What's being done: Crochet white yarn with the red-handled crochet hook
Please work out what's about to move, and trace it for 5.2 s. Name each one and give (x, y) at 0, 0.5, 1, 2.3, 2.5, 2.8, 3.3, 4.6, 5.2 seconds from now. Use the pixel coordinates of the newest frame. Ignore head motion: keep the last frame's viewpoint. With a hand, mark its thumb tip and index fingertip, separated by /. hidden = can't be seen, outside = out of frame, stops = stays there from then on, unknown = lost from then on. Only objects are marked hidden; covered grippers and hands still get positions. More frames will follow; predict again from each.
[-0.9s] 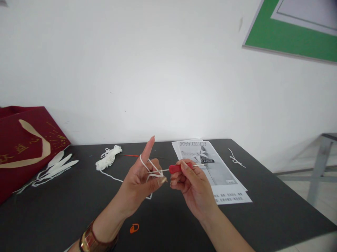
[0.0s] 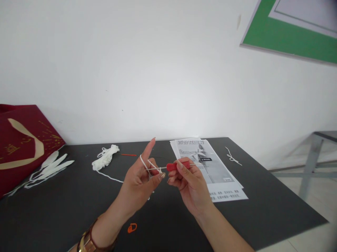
red-handled crochet hook: (174, 167) (172, 168) (171, 165) (170, 169) (171, 167) (179, 167) (186, 167) stops
white yarn with crochet stitches: (159, 170) (159, 173) (160, 168) (156, 169) (157, 172) (160, 175) (161, 179) (160, 178) (160, 182)
left hand: (163, 171)/(152, 140) (164, 173)/(142, 137) (164, 167)/(151, 140) (160, 169)/(147, 139) (164, 171)/(148, 139) (165, 174)/(151, 141) (163, 179)/(154, 145) (166, 176)/(151, 142) (167, 180)/(153, 145)
right hand: (178, 162)/(179, 164) (176, 161)/(175, 164) (176, 161)/(174, 164) (173, 168)/(172, 167) (175, 163)/(171, 163) (182, 160)/(178, 164) (190, 162)/(186, 165) (189, 161)/(186, 165) (192, 160)/(190, 166)

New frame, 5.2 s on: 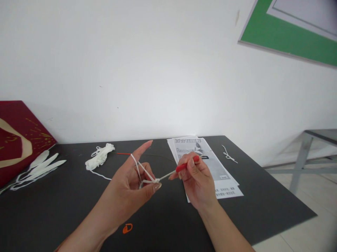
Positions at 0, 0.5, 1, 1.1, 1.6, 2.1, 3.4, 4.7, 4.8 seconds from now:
red-handled crochet hook: (184, 165) (190, 169) (176, 166) (169, 170) (170, 171) (174, 170) (171, 170) (187, 164) (187, 165)
white yarn with crochet stitches: (156, 181) (155, 179) (155, 176) (155, 173) (157, 175) (163, 179) (153, 176) (171, 169) (171, 167)
left hand: (163, 179)/(149, 143) (162, 177)/(149, 144) (163, 176)/(148, 141) (162, 173)/(145, 139) (165, 176)/(145, 143) (164, 175)/(156, 144) (152, 178)/(145, 136) (131, 149)/(147, 150) (125, 148)/(140, 159)
right hand: (190, 158)/(187, 165) (193, 166)/(189, 169) (180, 159)/(176, 162) (171, 166)/(171, 166) (165, 172)/(165, 170) (173, 169)/(171, 169) (173, 168)/(170, 165) (176, 166)/(176, 162) (174, 165)/(176, 161)

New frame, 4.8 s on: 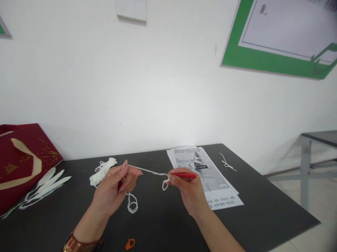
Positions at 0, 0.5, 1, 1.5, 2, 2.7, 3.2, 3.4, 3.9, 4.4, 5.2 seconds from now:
red-handled crochet hook: (182, 175) (183, 171) (169, 164) (168, 164) (169, 165) (169, 167) (163, 175) (162, 174) (164, 172) (160, 168) (163, 167)
white yarn with crochet stitches: (167, 178) (170, 176) (157, 175) (156, 175) (157, 174) (154, 171) (148, 176) (143, 174) (139, 175) (136, 174) (133, 170)
left hand: (129, 162)/(141, 172) (131, 161)/(128, 178) (116, 162)/(123, 160) (148, 149)/(161, 156) (144, 150)/(156, 157) (156, 172)/(156, 150) (145, 173)/(150, 149) (142, 172)/(145, 146) (138, 175)/(145, 151) (133, 176)/(142, 148) (131, 171)/(132, 148)
right hand: (170, 176)/(172, 172) (172, 173)/(174, 169) (155, 175)/(156, 170) (157, 171)/(157, 168) (158, 172)/(159, 168) (155, 170)/(159, 166) (149, 177)/(150, 174) (151, 173)/(146, 172) (153, 171)/(152, 172) (156, 167)/(155, 168) (160, 165)/(159, 167)

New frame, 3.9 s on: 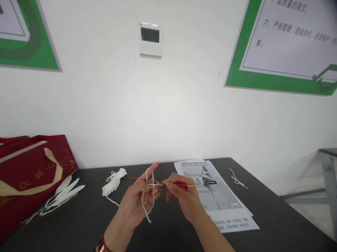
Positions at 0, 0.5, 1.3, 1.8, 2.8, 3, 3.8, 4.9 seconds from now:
red-handled crochet hook: (176, 185) (173, 182) (175, 181) (174, 180) (175, 192) (170, 204) (172, 185) (173, 188)
white yarn with crochet stitches: (153, 187) (152, 186) (149, 182) (149, 186) (153, 178) (155, 178) (152, 181) (157, 186)
left hand: (152, 188)/(157, 164) (149, 188)/(155, 161) (147, 183)/(147, 161) (149, 185)/(154, 168) (156, 179)/(148, 156) (155, 180)/(148, 157) (151, 180)/(151, 159) (158, 183)/(160, 165)
right hand: (167, 184)/(165, 185) (169, 181)/(168, 182) (173, 178)/(171, 180) (171, 176)/(171, 180) (167, 190)/(164, 185) (164, 198)/(158, 187) (168, 183)/(162, 180) (164, 186)/(161, 184)

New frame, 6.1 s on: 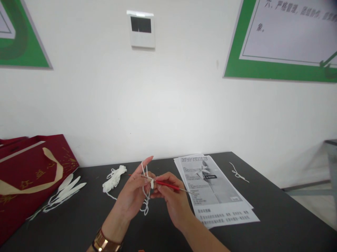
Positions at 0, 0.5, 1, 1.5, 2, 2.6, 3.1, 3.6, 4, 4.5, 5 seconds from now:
white yarn with crochet stitches: (152, 183) (149, 184) (149, 183) (155, 181) (156, 184) (150, 184) (149, 182) (146, 188) (144, 196) (147, 194) (147, 198)
left hand: (151, 179)/(152, 157) (152, 181)/(154, 160) (150, 181)/(154, 166) (157, 182)/(155, 158) (156, 182)/(160, 165) (152, 182)/(156, 162) (149, 181)/(152, 157) (142, 188)/(149, 157) (140, 194)/(151, 160) (143, 192)/(150, 157) (142, 194)/(152, 159)
right hand: (157, 184)/(158, 182) (157, 182)/(157, 182) (160, 179)/(164, 182) (155, 184)/(158, 178) (157, 184)/(159, 181) (158, 180)/(157, 179) (162, 178)/(161, 175) (165, 172)/(158, 179) (172, 176)/(167, 183) (161, 182)/(158, 185) (169, 178)/(167, 183)

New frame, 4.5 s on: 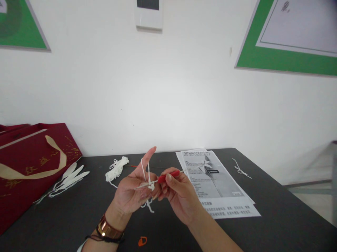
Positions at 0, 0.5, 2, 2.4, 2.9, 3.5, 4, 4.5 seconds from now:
red-handled crochet hook: (167, 177) (173, 175) (183, 174) (188, 178) (188, 192) (184, 197) (180, 178) (177, 175)
white yarn with crochet stitches: (151, 185) (152, 189) (150, 188) (151, 185) (151, 179) (152, 174) (154, 174) (147, 171)
left hand: (147, 183)/(155, 148) (147, 185)/(157, 151) (144, 185)/(155, 151) (146, 183)/(155, 150) (148, 177)/(154, 148) (150, 168)/(156, 150) (153, 175)/(156, 149) (153, 176)/(154, 148)
right hand: (166, 174)/(163, 177) (175, 170)/(173, 176) (185, 170)/(183, 174) (185, 177)/(184, 180) (176, 191)/(173, 187) (173, 193)/(168, 190) (172, 175)/(170, 179) (173, 172)/(171, 176)

